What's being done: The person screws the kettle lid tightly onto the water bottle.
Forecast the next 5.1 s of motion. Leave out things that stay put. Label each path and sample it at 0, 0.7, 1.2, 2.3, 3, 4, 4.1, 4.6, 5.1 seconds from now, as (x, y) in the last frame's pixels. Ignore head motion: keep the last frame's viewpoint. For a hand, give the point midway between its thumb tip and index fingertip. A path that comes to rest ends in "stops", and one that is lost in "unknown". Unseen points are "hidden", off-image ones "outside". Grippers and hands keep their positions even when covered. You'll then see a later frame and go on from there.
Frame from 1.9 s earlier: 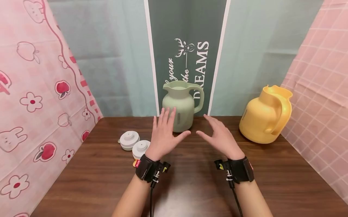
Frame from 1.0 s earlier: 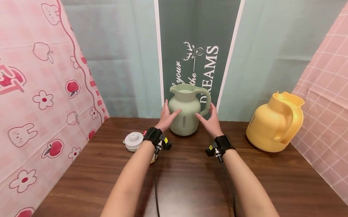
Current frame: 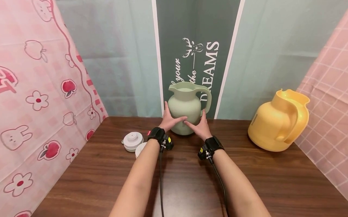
green thermos jug: (185, 109) (185, 109) (185, 109) (186, 114) (188, 122) (191, 140) (191, 142) (192, 151) (193, 157)
right hand: (199, 115) (196, 115) (196, 115) (199, 121) (202, 130) (206, 151) (206, 153) (208, 163) (209, 170)

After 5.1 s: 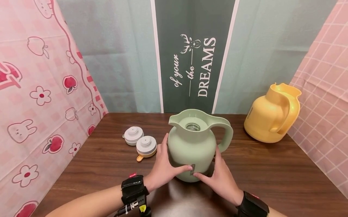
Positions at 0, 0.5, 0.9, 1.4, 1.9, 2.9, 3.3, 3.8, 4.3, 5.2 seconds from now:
left hand: (183, 149) (183, 152) (183, 152) (184, 149) (184, 150) (137, 123) (132, 128) (133, 132) (134, 136) (131, 135)
right hand: (207, 158) (208, 161) (207, 161) (209, 158) (211, 157) (221, 153) (242, 128) (234, 127) stops

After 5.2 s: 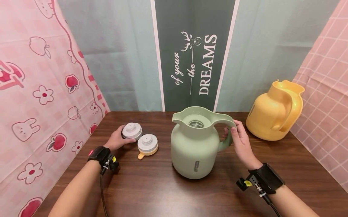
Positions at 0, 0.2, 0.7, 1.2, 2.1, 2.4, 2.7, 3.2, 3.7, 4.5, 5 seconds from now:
green and white lid: (132, 131) (132, 130) (130, 121) (138, 113) (164, 97) (174, 92) (187, 93) (201, 107) (201, 113) (200, 114) (200, 116)
left hand: (132, 133) (132, 132) (131, 121) (137, 112) (159, 90) (169, 79) (185, 82) (208, 97) (213, 106) (213, 106) (214, 112)

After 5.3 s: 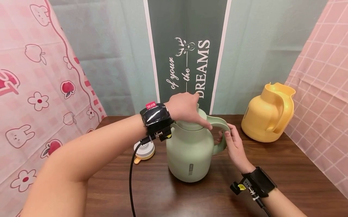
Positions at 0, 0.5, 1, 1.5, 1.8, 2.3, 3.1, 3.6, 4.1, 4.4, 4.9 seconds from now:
left hand: (208, 114) (193, 114) (176, 122) (187, 139) (189, 141) (189, 142) (189, 142) (189, 142) (189, 142) stops

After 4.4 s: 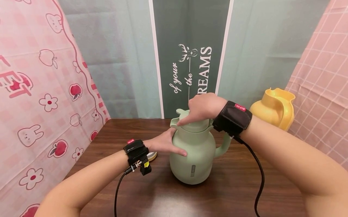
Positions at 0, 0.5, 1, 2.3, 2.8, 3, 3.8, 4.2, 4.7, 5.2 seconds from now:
right hand: (191, 122) (191, 124) (185, 120) (186, 113) (186, 116) (185, 118) (186, 111) (186, 114) (187, 115) (189, 115)

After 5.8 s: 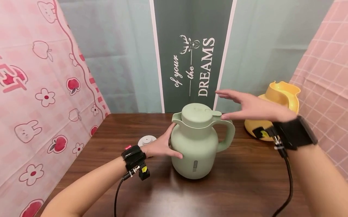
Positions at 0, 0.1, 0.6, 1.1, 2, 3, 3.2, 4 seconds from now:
green thermos jug: (194, 144) (194, 144) (194, 144) (194, 143) (202, 137) (217, 124) (218, 121) (222, 113)
green and white lid: (197, 114) (197, 114) (197, 114) (197, 114) (205, 110) (222, 97) (223, 95) (227, 87)
left hand: (185, 138) (182, 140) (181, 147) (183, 149) (192, 141) (207, 126) (208, 123) (212, 118)
right hand: (222, 104) (230, 109) (226, 145) (217, 158) (214, 154) (229, 139) (230, 136) (235, 126)

